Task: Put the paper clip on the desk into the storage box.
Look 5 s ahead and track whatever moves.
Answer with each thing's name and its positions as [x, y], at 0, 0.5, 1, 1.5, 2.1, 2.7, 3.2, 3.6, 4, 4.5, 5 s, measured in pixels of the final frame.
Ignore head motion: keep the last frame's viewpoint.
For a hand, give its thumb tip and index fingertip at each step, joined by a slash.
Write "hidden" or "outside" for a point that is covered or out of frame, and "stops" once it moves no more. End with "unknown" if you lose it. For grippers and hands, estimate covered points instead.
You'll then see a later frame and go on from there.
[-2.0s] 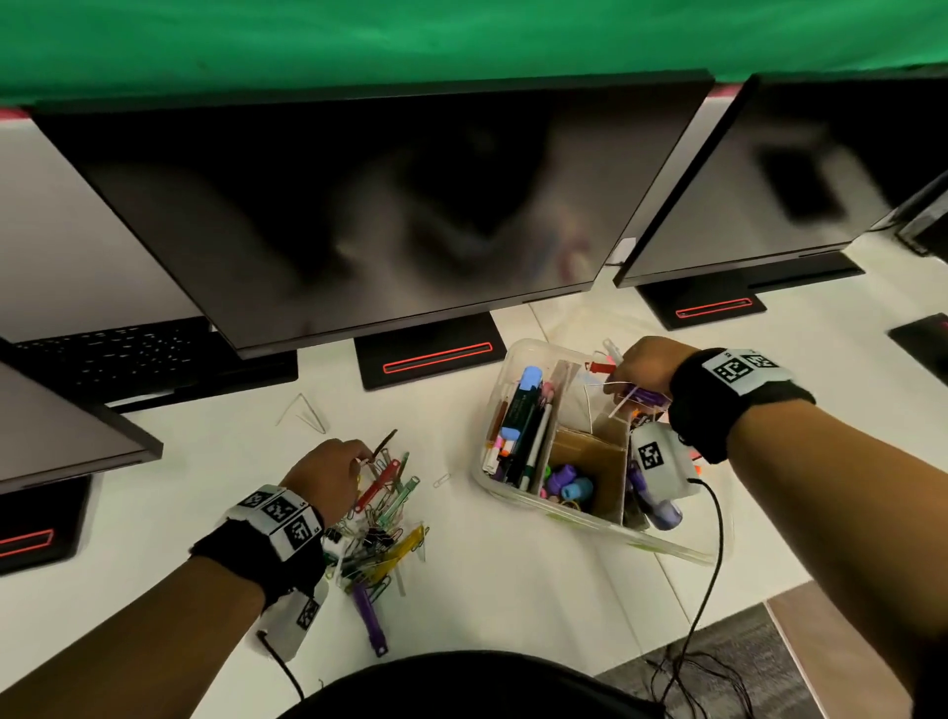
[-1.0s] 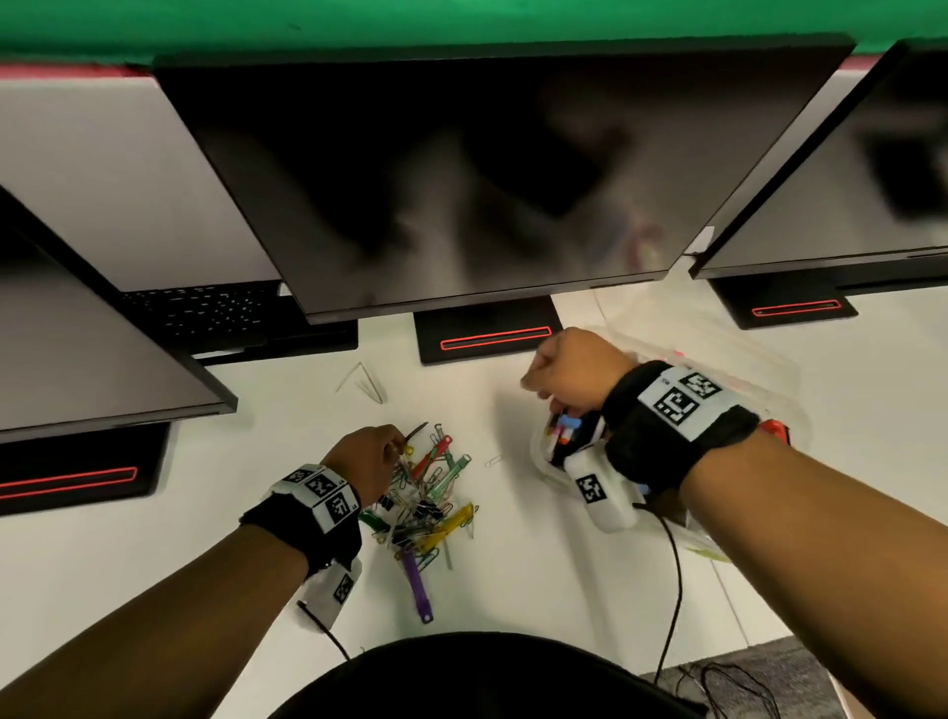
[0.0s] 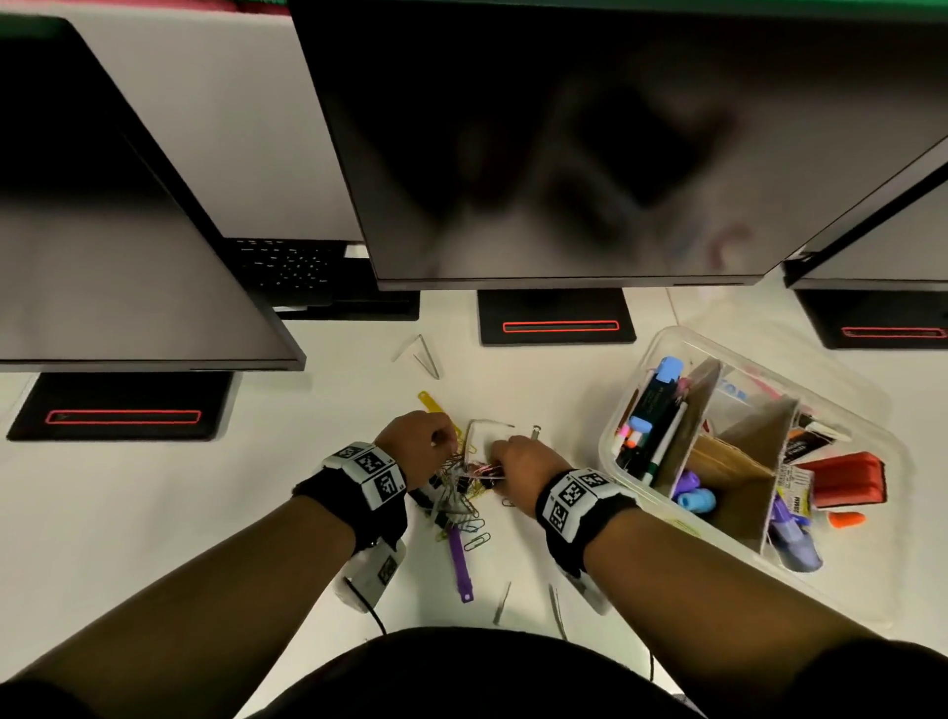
bunch of red, green and white clips: [477, 467] [495, 444] [531, 406] [738, 394] [740, 413] [721, 423] stops
bunch of coloured paper clips: [456, 504] [456, 504] [456, 504] [456, 504] [456, 504] [456, 504] [456, 504] [465, 504] [469, 514] [475, 483] [474, 486]
purple fastener strip: [459, 565] [459, 565] [459, 565] [459, 565] [459, 565] [459, 565] [459, 565] [459, 565] [463, 564] [492, 501] [481, 511]
yellow fastener strip: [510, 502] [510, 502] [510, 502] [510, 502] [510, 502] [510, 502] [510, 502] [510, 502] [510, 502] [501, 471] [492, 477]
left hand: [453, 438]/[451, 440] [458, 432]/[470, 419] [509, 418]/[547, 377] [724, 344]/[732, 332] [734, 395]/[777, 358] [676, 373]/[697, 360] [538, 381]/[556, 371] [475, 539]/[489, 429] [477, 585]/[459, 494] [479, 489]/[466, 454] [467, 480]/[470, 432]
right hand: [497, 478]/[494, 464] [512, 450]/[511, 444] [538, 415]/[530, 408] [756, 400]/[748, 409] [768, 433]/[782, 434] [785, 378]/[779, 371] [603, 464]/[596, 456] [535, 594]/[516, 540] [528, 625]/[503, 564] [517, 496]/[516, 478] [488, 551]/[490, 452]

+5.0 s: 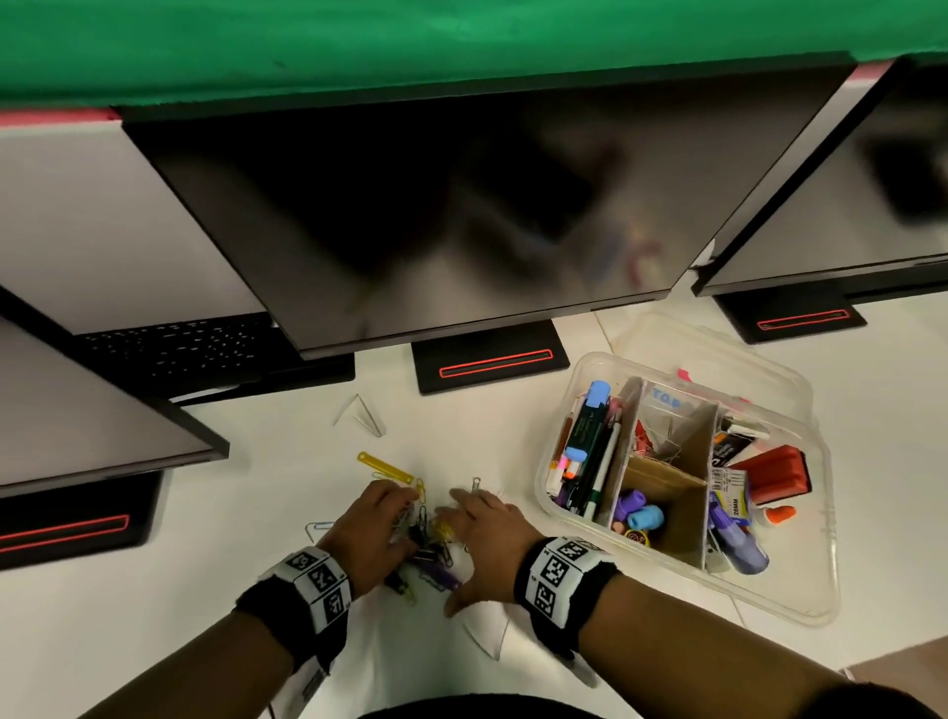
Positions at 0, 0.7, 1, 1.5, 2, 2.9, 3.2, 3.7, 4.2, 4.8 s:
bunch of coloured paper clips: [425, 544] [414, 527] [416, 524] stops
purple fastener strip: [436, 569] [410, 542] [414, 525] [420, 493] [580, 416] hidden hidden hidden hidden hidden
yellow fastener strip: [443, 531] [426, 512] [427, 509] [442, 481] [601, 406] [665, 438] stops
left hand: [418, 539]/[418, 486] [408, 553]/[396, 478] [403, 529]/[408, 507] [403, 482]/[415, 472] [548, 412]/[556, 402] [656, 427]/[676, 395] [583, 393]/[602, 380] [386, 556]/[372, 504] [360, 479]/[369, 450] [386, 467]/[383, 464]
right hand: [446, 612]/[440, 505] [428, 583]/[429, 480] [424, 538]/[431, 515] [441, 485]/[444, 503] [588, 418]/[583, 434] [710, 428]/[691, 400] [638, 425]/[627, 428] [476, 636]/[437, 554] [478, 590]/[470, 576] [475, 527]/[472, 532]

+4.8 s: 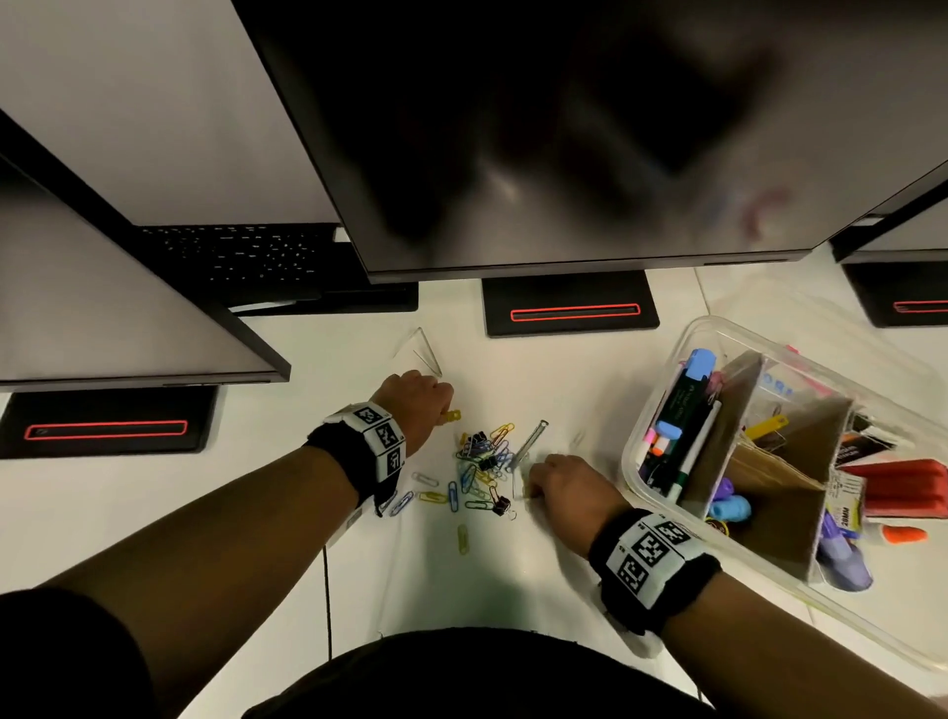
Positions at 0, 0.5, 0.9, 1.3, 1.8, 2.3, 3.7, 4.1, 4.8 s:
yellow fastener strip: [447, 417] [443, 412] [430, 419] [430, 419] [430, 419] [419, 442] [828, 386] hidden hidden
bent metal fastener: [422, 350] [422, 350] [432, 356] [422, 388] [407, 432] [351, 447] [801, 374] [788, 398] [768, 435]
straight metal fastener strip: [527, 445] [523, 429] [517, 432] [499, 451] hidden hidden hidden hidden hidden
left hand: [445, 410]/[441, 406] [447, 400]/[445, 400] [399, 384]/[443, 338] [403, 403]/[418, 405] [382, 437]/[394, 435] [355, 453]/[351, 466] [810, 405]/[799, 408] [800, 416]/[794, 367] [485, 425]/[483, 400]
right hand: [536, 488]/[530, 491] [539, 461]/[513, 415] [556, 457]/[527, 404] [535, 458]/[522, 439] [460, 427]/[442, 401] [427, 429]/[426, 423] [832, 390]/[849, 391] [807, 408]/[797, 376] [537, 469]/[522, 446]

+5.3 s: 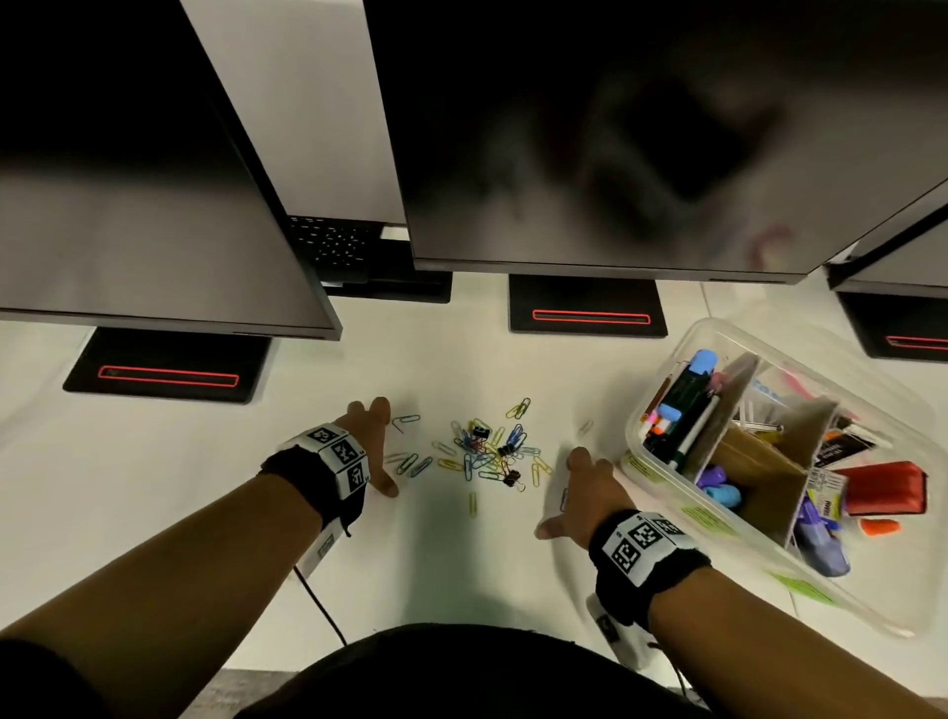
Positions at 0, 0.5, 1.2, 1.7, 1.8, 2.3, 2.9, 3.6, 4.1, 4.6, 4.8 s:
bunch of coloured paper clips: [489, 449] [485, 446] [487, 442] [484, 446] [484, 443] [491, 436] [608, 374] [785, 408] [770, 414] [756, 419] [756, 419]
left hand: [401, 499]/[384, 421] [469, 490]/[458, 421] [496, 484]/[473, 403] [474, 496]/[460, 410] [481, 481]/[469, 410] [478, 434]/[487, 427] [603, 375]/[615, 361] [781, 404]/[797, 380] [602, 343]/[616, 339] [461, 483]/[461, 400] [480, 470]/[478, 400]
right hand: [533, 535]/[569, 456] [484, 484]/[509, 428] [491, 453]/[503, 406] [493, 500]/[506, 402] [491, 492]/[496, 408] [506, 441]/[500, 432] [638, 378]/[619, 365] [826, 418]/[805, 387] [674, 387]/[668, 397] [506, 497]/[534, 431] [496, 471]/[517, 421]

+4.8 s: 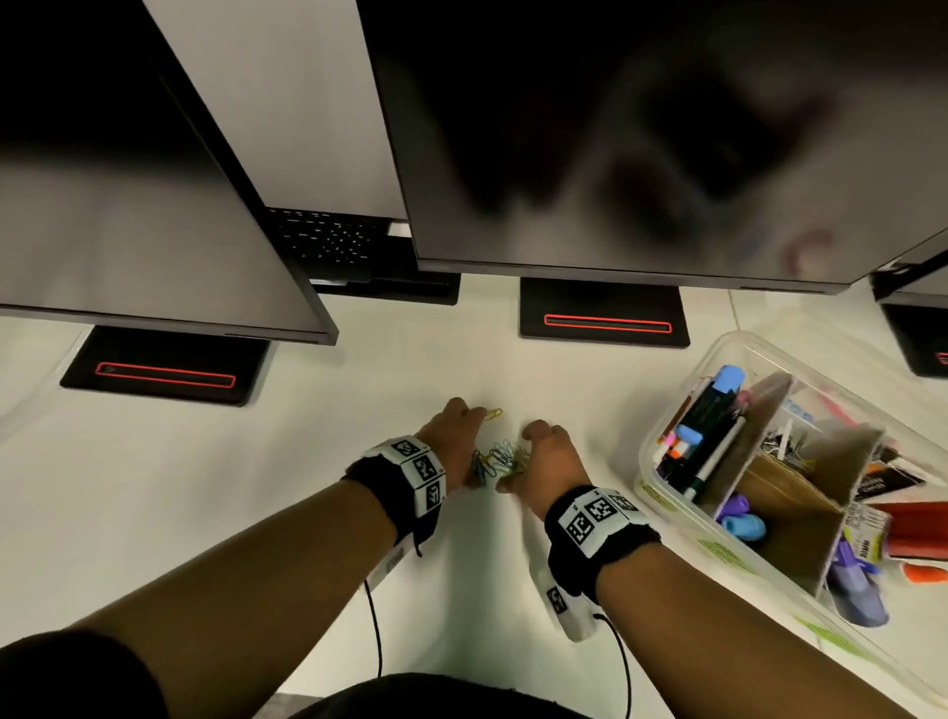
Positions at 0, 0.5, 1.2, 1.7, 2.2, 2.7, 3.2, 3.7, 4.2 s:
small bunch of paper clips: [495, 461] [494, 440] [492, 447] [572, 385] [790, 444] hidden hidden hidden hidden
single paper clip: hidden hidden hidden [508, 467] [503, 465] [499, 463] [495, 461] [577, 463] hidden
left hand: [481, 486]/[482, 410] [479, 460]/[482, 402] [490, 436]/[489, 439] [577, 384]/[573, 382] [808, 411]/[818, 408] [593, 359]/[610, 362] [438, 470]/[453, 448] [513, 429]/[519, 426] [680, 410]/[707, 354]
right hand: [498, 488]/[523, 434] [493, 469]/[512, 407] [503, 441]/[500, 448] [590, 386]/[582, 388] [830, 440]/[822, 431] [671, 390]/[646, 386] [494, 473]/[500, 452] [592, 448]/[587, 443] [883, 451]/[883, 458]

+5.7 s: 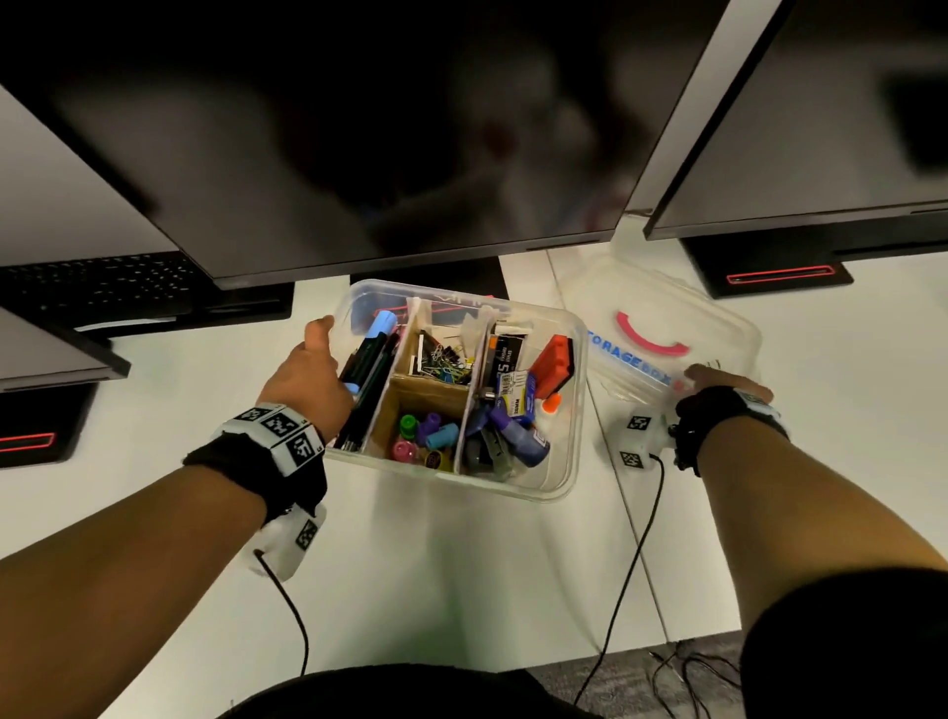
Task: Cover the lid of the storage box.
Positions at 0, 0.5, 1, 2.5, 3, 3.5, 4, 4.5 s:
clear lid with pink handle: [659, 334] [647, 334] [634, 335] [458, 376] [451, 367] [458, 374] stops
left hand: [347, 387]/[325, 319] [354, 382]/[334, 312] [354, 389]/[333, 315] [339, 348]/[331, 323] [332, 337]/[316, 297] [348, 346]/[330, 313] [398, 356]/[394, 285] [451, 378]/[457, 279]

